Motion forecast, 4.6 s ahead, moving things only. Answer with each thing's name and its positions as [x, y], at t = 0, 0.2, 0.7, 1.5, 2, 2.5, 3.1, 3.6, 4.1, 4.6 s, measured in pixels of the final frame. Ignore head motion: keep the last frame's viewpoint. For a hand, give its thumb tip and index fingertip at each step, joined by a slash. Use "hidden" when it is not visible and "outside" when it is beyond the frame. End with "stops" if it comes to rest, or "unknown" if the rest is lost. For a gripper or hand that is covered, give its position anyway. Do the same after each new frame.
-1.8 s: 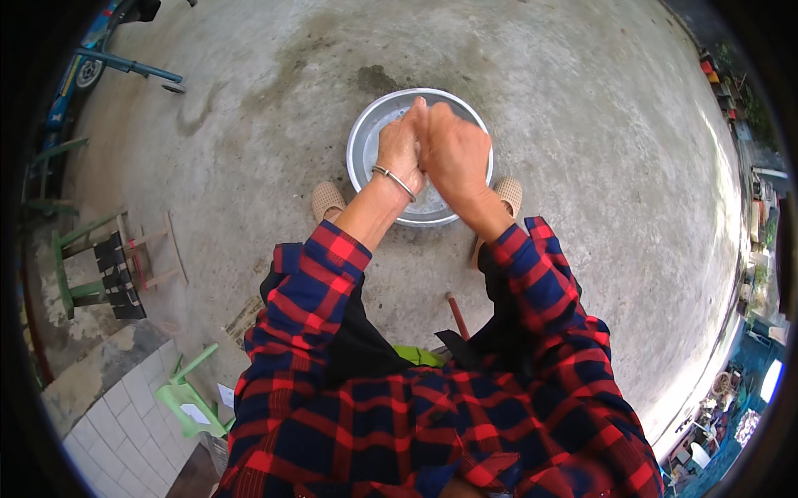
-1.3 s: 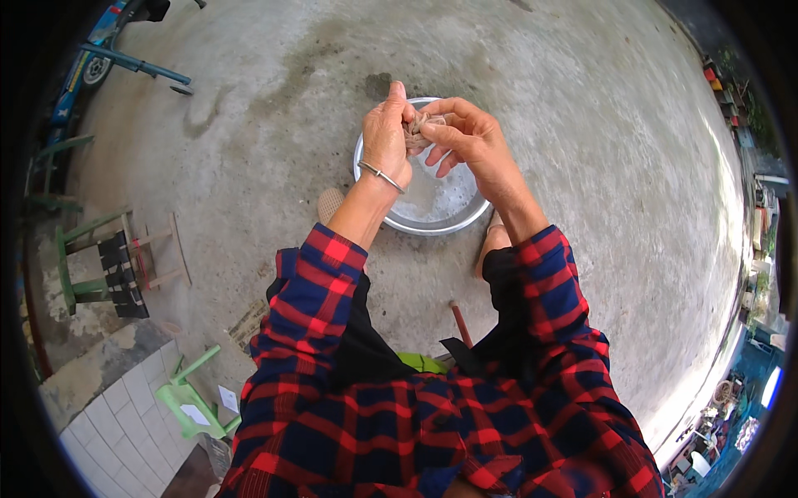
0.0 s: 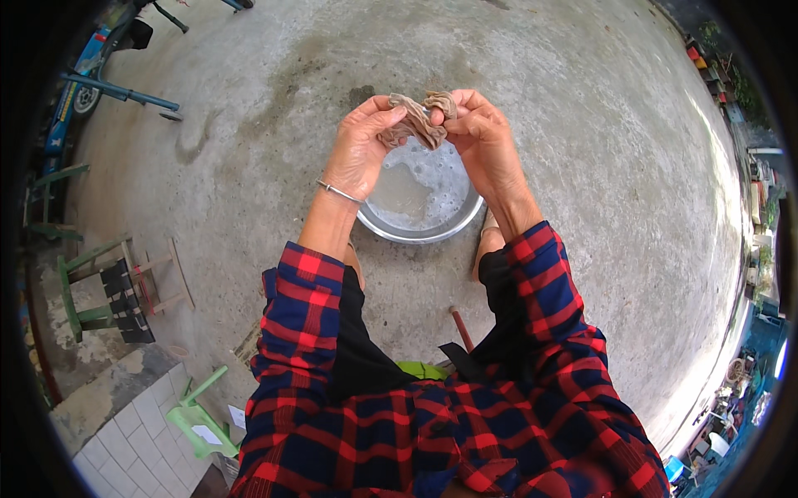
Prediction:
beige nylon sock: [419, 121] [416, 125] [416, 125] [421, 122] [413, 127] [419, 129] [429, 134] [418, 133] stops
left hand: [397, 107]/[400, 105] [396, 111]/[400, 105] [403, 110]/[406, 109] [408, 114]/[411, 110] [410, 113]/[404, 99] [406, 109]/[407, 112] [418, 118]/[419, 116] [409, 115]/[414, 113] [409, 112]/[422, 116] [397, 106]/[413, 110]
right hand: [454, 113]/[449, 105] [443, 112]/[438, 109] [441, 108]/[441, 99] [458, 105]/[457, 99] [449, 124]/[442, 113] [435, 119]/[434, 118] [443, 118]/[436, 113] [432, 122]/[432, 120] [450, 112]/[451, 104] [433, 129]/[426, 94]

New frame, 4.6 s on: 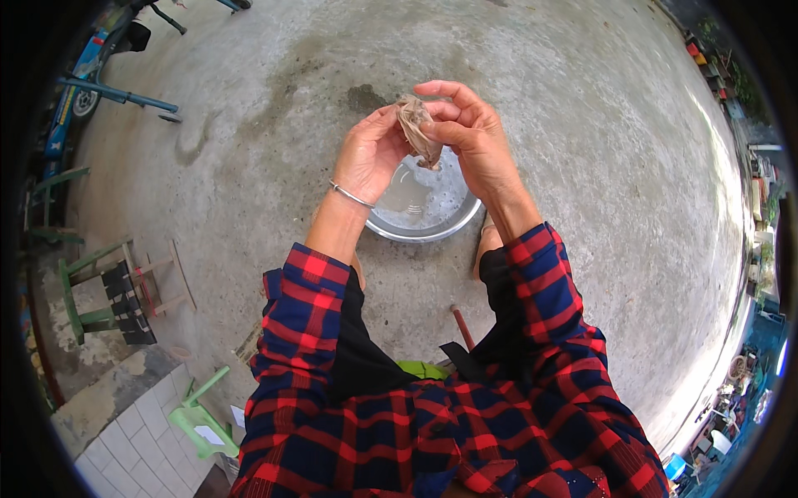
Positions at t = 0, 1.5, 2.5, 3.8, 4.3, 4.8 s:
beige nylon sock: [419, 131] [415, 170] [423, 181] [429, 163] [431, 163] [413, 151]
left hand: [392, 103]/[409, 107] [407, 148]/[409, 144] [412, 160]/[414, 155] [422, 147]/[430, 139] [424, 144]/[428, 139] [384, 116]/[406, 128]
right hand: [429, 126]/[422, 91] [525, 299]/[524, 297] [525, 298]/[522, 300] [439, 153]/[450, 154] [451, 146]/[448, 149] [426, 146]/[430, 154]

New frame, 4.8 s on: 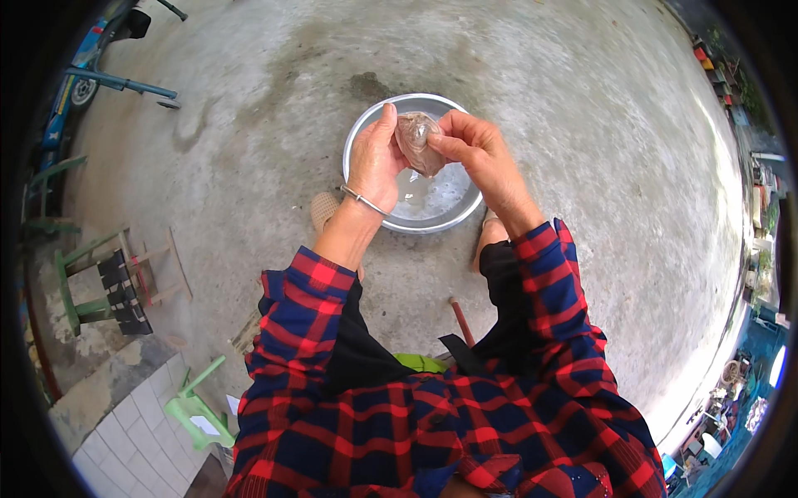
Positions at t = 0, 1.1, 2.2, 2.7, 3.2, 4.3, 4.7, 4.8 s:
beige nylon sock: [419, 142] [420, 187] hidden hidden [421, 182] [403, 141] [400, 146] [401, 148]
left hand: [390, 105]/[413, 118] [404, 113]/[411, 139] [401, 113]/[407, 138] [403, 108]/[409, 136] [403, 107]/[415, 132] [363, 85]/[380, 121] stops
right hand: [434, 138]/[436, 146] [408, 145]/[426, 154] [406, 150]/[421, 153] [404, 150]/[421, 154] [413, 152]/[424, 147] [431, 113]/[432, 138] [421, 125]/[422, 138] [421, 125]/[422, 140]

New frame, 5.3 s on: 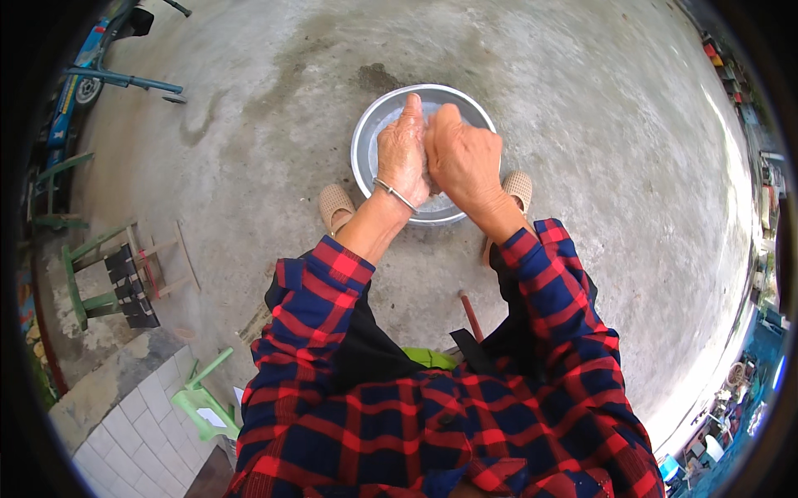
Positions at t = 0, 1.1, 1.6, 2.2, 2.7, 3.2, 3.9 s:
beige nylon sock: [429, 172] [425, 153] [411, 147] [424, 153] [390, 127] [428, 137] hidden
left hand: [400, 95]/[408, 131] [392, 85]/[399, 122] [367, 81]/[379, 117] [396, 93]/[410, 118] [331, 83]/[345, 109] [399, 101]/[418, 123] [405, 102]/[419, 123]
right hand: [412, 141]/[426, 135] [439, 108]/[446, 129] [425, 124]/[429, 138] [428, 110]/[437, 121] [436, 108]/[426, 125] [398, 133]/[418, 140] [403, 125]/[427, 126]

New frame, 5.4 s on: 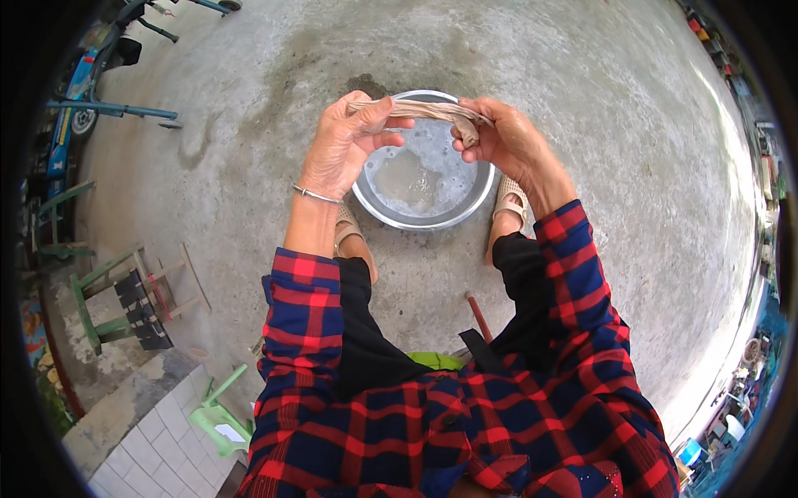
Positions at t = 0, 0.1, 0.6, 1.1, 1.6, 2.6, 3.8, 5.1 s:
beige nylon sock: [424, 112] [416, 111] [401, 110] [390, 122] [419, 126] [409, 130] [407, 114] [423, 107]
left hand: [379, 93]/[371, 113] [382, 99]/[365, 113] [364, 91]/[360, 96] [364, 100]/[380, 88] [428, 128]/[427, 125] [398, 107]/[409, 110] [396, 116]/[385, 70] [356, 89]/[364, 83]
right hand: [465, 98]/[453, 111] [467, 91]/[453, 104] [463, 87]/[454, 115] [465, 87]/[463, 103] [474, 74]/[456, 106] [445, 104]/[440, 114] [438, 109]/[428, 107] [495, 76]/[484, 84]

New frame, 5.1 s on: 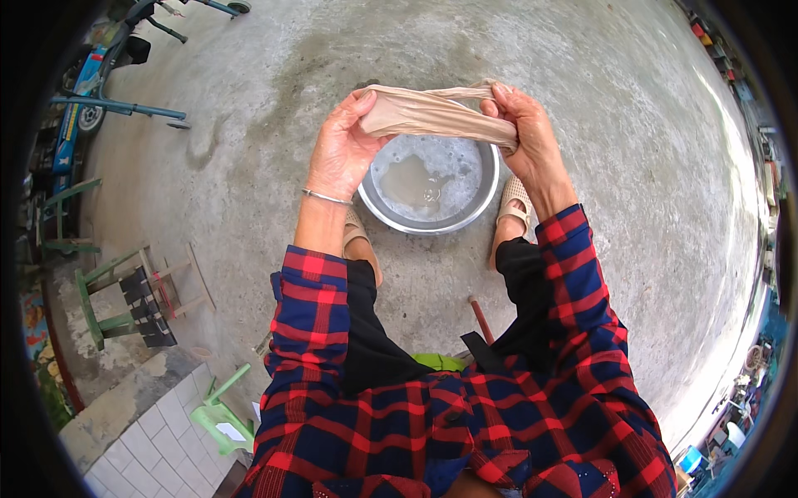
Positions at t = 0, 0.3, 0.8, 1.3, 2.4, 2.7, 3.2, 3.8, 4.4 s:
beige nylon sock: [430, 113] [430, 105] [406, 95] [439, 116] [445, 161] [448, 163] [449, 164] [459, 149] [424, 148]
left hand: [366, 95]/[374, 90] [363, 97]/[363, 85] [327, 107]/[346, 87] [422, 112]/[406, 127] [436, 142]/[418, 149] [437, 142]/[418, 150] [440, 146]/[419, 154] [451, 151]/[449, 136] [431, 151]/[446, 135]
right hand: [499, 84]/[489, 92] [502, 82]/[491, 90] [493, 87]/[488, 91] [471, 101]/[468, 101] [542, 287]/[540, 288] [541, 288]/[543, 291] [538, 290]/[537, 294] [582, 264]/[579, 266] [452, 137]/[456, 142]

